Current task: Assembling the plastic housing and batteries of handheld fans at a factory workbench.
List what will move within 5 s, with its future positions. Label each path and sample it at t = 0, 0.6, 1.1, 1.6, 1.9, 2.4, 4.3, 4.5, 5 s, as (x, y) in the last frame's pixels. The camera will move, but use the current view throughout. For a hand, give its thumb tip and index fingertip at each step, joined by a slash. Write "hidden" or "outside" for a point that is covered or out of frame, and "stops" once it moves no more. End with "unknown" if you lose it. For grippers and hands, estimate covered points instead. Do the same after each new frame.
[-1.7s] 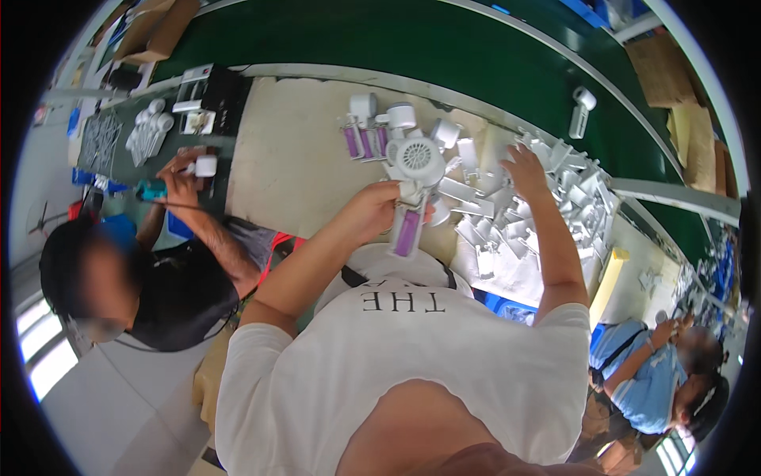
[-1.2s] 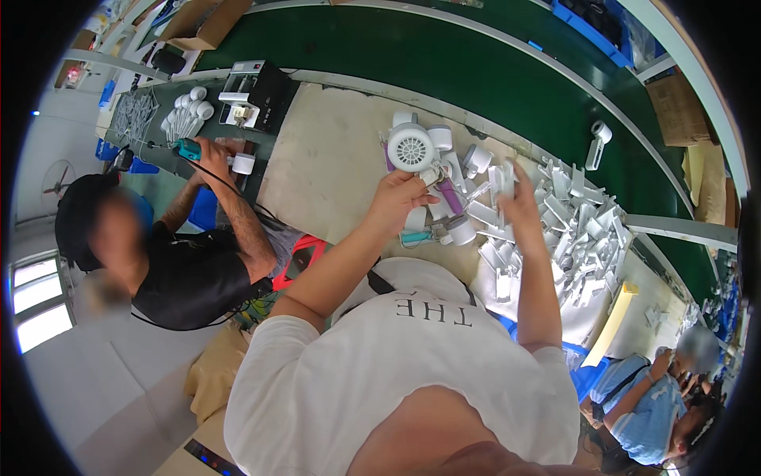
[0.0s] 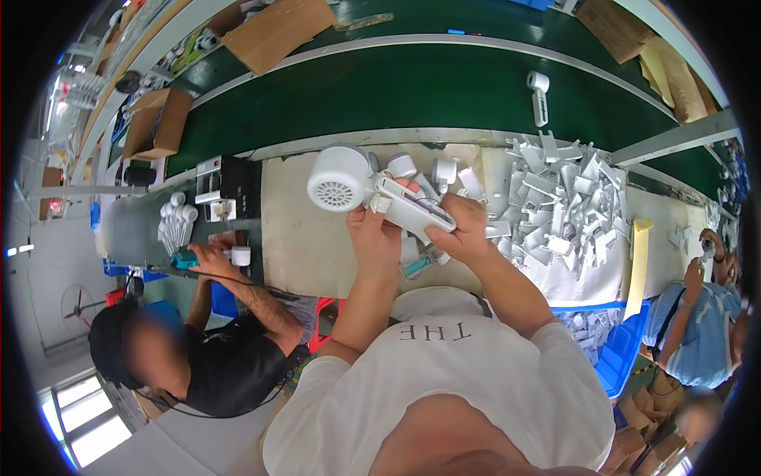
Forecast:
white handheld fan with purple battery: (376, 195) (279, 226) (272, 233) stops
white handheld fan with teal battery: (539, 96) (529, 94) (356, 229) (300, 221) stops
white handheld fan with purple battery: (362, 191) (362, 191) (362, 191) (362, 191) (356, 184) (364, 213) (413, 273) (409, 278) (419, 275)
white plastic handle cover: (414, 211) (322, 234) (275, 248) stops
left hand: (384, 195)/(381, 169) (285, 237)/(267, 234) (368, 227)/(366, 221) (307, 225)/(296, 223) (353, 204)/(341, 199) (373, 209)/(368, 198) (407, 275)/(406, 262) (408, 275)/(407, 261) (416, 275)/(414, 251)
right hand: (423, 225)/(439, 211) (524, 118)/(532, 109) (395, 254)/(378, 230) (373, 234)/(367, 212) (377, 219)/(375, 200) (419, 242)/(420, 205) (457, 274)/(452, 243) (464, 275)/(447, 260) (460, 274)/(434, 248)

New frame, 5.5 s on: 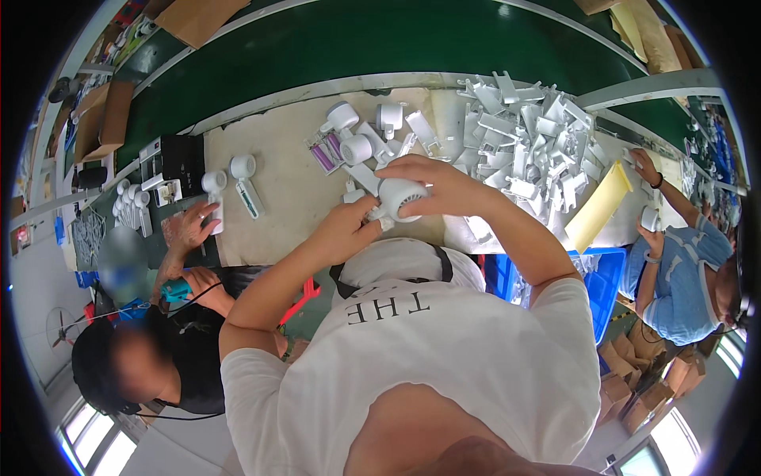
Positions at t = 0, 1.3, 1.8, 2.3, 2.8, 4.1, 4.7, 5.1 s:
white handheld fan with purple battery: (388, 207) (327, 180) (308, 169) (319, 163) (319, 178) (318, 183) (296, 174) (295, 156)
white plastic handle cover: hidden (433, 146) (527, 138) (595, 147) hidden hidden hidden hidden
white plastic handle cover: hidden hidden hidden hidden (419, 126) (341, 193) (340, 174) (332, 167)
left hand: (380, 224)/(381, 210) (330, 180)/(342, 168) (301, 175)/(302, 159) (309, 175)/(313, 162) (314, 186)/(320, 171) (326, 185)/(323, 169) (309, 174)/(300, 150) (303, 162)/(300, 144)
right hand: (412, 204)/(387, 171) (441, 161)/(435, 139) (518, 149)/(517, 140) (592, 146)/(594, 138) (419, 137)/(423, 110) (346, 197)/(335, 149) (362, 179)/(360, 169) (343, 180)/(358, 184)

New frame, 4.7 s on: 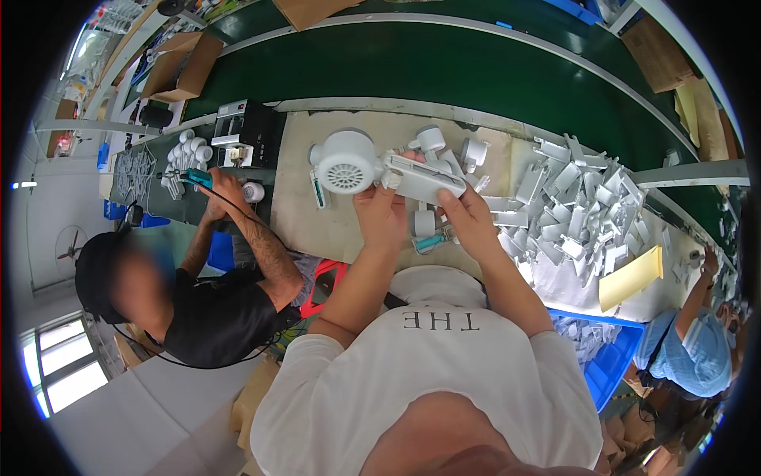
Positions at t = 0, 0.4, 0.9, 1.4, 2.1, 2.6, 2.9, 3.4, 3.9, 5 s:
white handheld fan with purple battery: (385, 173) (383, 157) (327, 175) stops
white handheld fan with purple battery: (431, 166) (431, 166) (430, 169) (431, 192) (451, 222) (453, 227) (454, 223) (458, 223) (437, 213) (401, 179)
white plastic handle cover: (426, 183) (414, 174) (358, 185) (324, 193) stops
left hand: (396, 176)/(391, 152) (387, 164)/(386, 147) (336, 184)/(323, 179) (400, 171)/(410, 152) (443, 195)/(458, 191) (451, 204)/(464, 203) (453, 225)/(461, 212) (455, 236)/(455, 213) (429, 218)/(439, 216) (404, 181)/(407, 157)
right hand: (439, 192)/(436, 184) (420, 189)/(429, 197) (435, 186)/(444, 164) (479, 208)/(472, 158) (522, 205)/(500, 198) (527, 209)/(503, 189) (527, 208)/(504, 202) (495, 239)/(476, 194) (516, 162)/(511, 153) (439, 194)/(434, 168)

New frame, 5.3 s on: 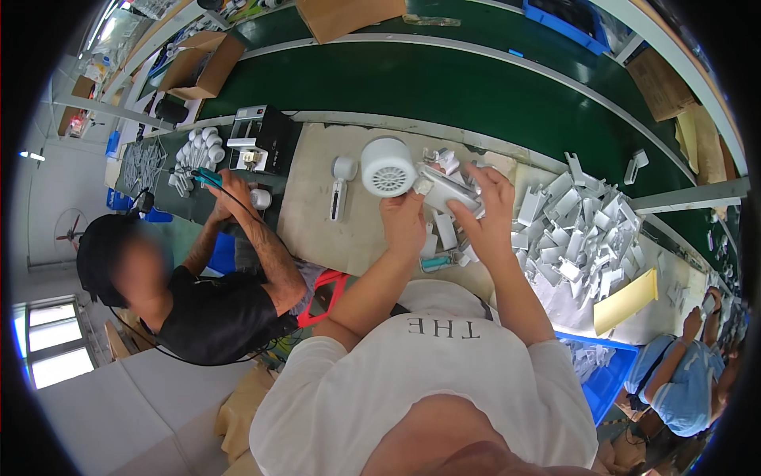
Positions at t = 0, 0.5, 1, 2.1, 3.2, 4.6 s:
white handheld fan with purple battery: (416, 181) (418, 179) (358, 186) (357, 193) stops
white handheld fan with purple battery: (440, 161) (440, 161) (438, 168) (445, 246) (468, 243) (439, 185)
white plastic handle cover: (449, 195) (448, 195) hidden (349, 207) stops
left hand: (424, 184)/(423, 166) (422, 185)/(422, 165) (366, 187)/(356, 180) (437, 223)/(452, 222) (455, 258)/(460, 238) (438, 188)/(447, 178)
right hand: (457, 196)/(469, 171) (447, 216)/(456, 218) (428, 186)/(437, 192) (495, 251)/(466, 225) (496, 257)/(482, 218) (463, 216)/(474, 179)

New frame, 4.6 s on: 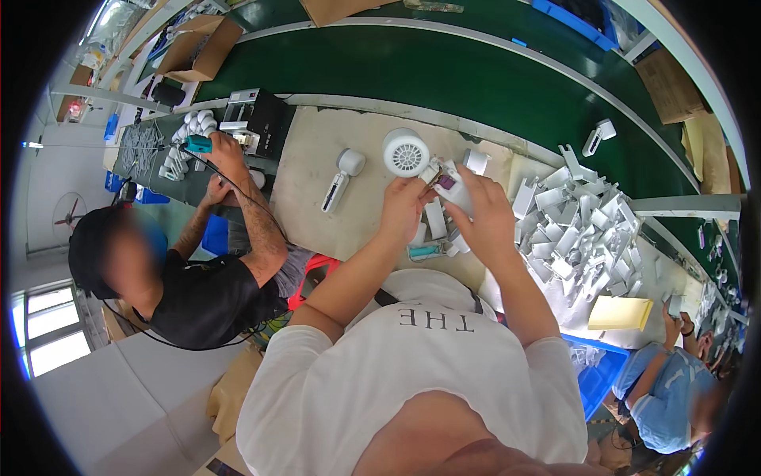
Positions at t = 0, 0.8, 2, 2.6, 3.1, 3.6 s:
white handheld fan with purple battery: (429, 173) (406, 166) (321, 168) stops
white handheld fan: (598, 136) (598, 136) (435, 144) (339, 173) (328, 182) (328, 182)
white handheld fan with purple battery: (473, 163) (473, 163) (473, 163) (466, 166) (465, 209) (454, 209)
white plastic handle cover: (457, 193) (442, 181) (318, 184) stops
left hand: (426, 176)/(436, 166) (420, 156)/(417, 136) (424, 163)/(416, 152) (343, 179)/(332, 168) (437, 222)/(455, 192) (428, 192)/(450, 199)
right hand: (451, 206)/(463, 168) (459, 181)/(460, 184) (449, 185)/(447, 159) (456, 186)/(458, 159) (477, 206)/(460, 163) (447, 244)/(446, 227)

